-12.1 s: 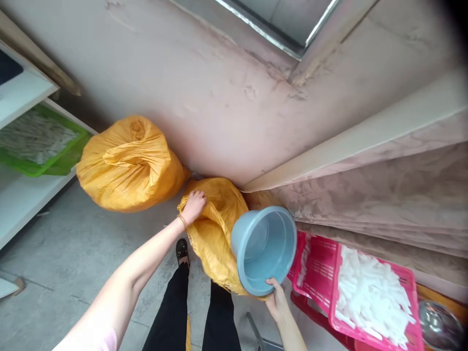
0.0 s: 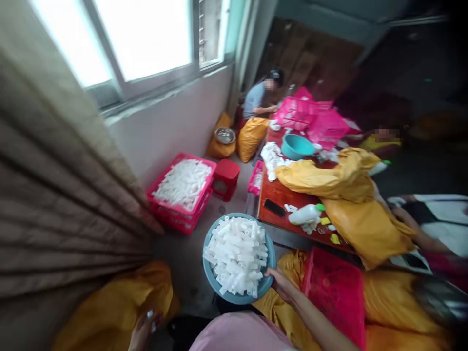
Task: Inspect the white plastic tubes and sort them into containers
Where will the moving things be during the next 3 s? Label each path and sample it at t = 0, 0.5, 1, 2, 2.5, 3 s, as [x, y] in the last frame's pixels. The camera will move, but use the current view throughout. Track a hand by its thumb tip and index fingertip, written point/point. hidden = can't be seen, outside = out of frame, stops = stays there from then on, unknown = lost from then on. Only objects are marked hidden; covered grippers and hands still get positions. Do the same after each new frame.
light blue plastic basin: [239, 259] [265, 200] [290, 164] [315, 135] stops
heap of white plastic tubes: [237, 253] [266, 195] [291, 161] [318, 132] [313, 134] [301, 137]
small handful of white tubes: hidden [187, 212] [210, 141] [272, 118] hidden hidden
right hand: [267, 274]/[267, 270] [286, 219]/[288, 220] [294, 176]/[297, 177] [322, 141]/[320, 142] [320, 138]/[321, 140] [313, 139]/[318, 137]

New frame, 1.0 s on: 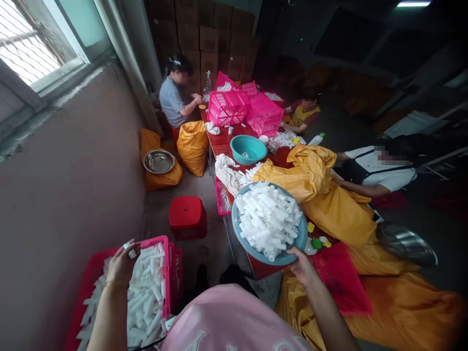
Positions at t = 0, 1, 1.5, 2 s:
light blue plastic basin: [269, 224] [265, 146] [260, 137] [259, 136]
heap of white plastic tubes: [268, 218] [266, 141] [258, 136] [248, 143]
small handful of white tubes: [131, 249] [210, 144] hidden hidden
left hand: [136, 247]/[134, 244] [212, 141]/[213, 142] [244, 120]/[244, 126] [244, 136]/[244, 139]
right hand: [287, 252]/[288, 246] [276, 153]/[274, 155] [268, 141]/[269, 142] [261, 144]/[264, 139]

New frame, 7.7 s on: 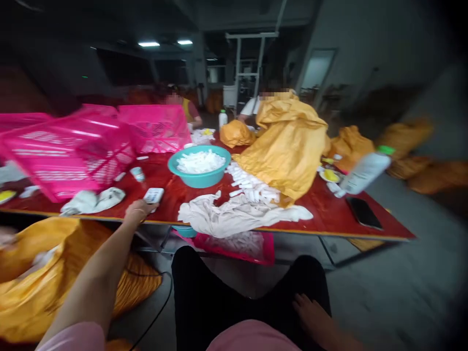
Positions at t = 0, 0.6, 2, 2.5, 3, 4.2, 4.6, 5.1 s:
left hand: [161, 205]/[148, 208] [209, 269]/[195, 257] [260, 307]/[261, 299] unknown
right hand: [304, 321]/[290, 309] outside [252, 266]/[247, 266] unknown

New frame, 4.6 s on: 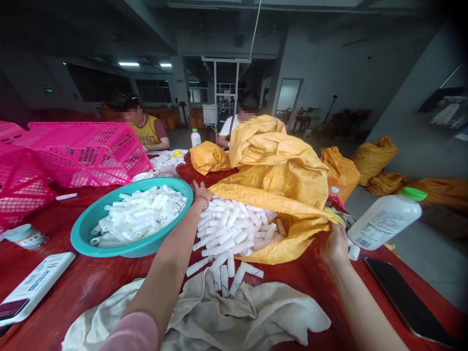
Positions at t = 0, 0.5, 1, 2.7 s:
heap of white plastic tubes: [139, 214] [139, 214] [139, 214] [121, 224]
teal plastic basin: [134, 218] [134, 218] [134, 218] [117, 231]
large yellow sack of tubes: [274, 185] [270, 191] [266, 197] [255, 197]

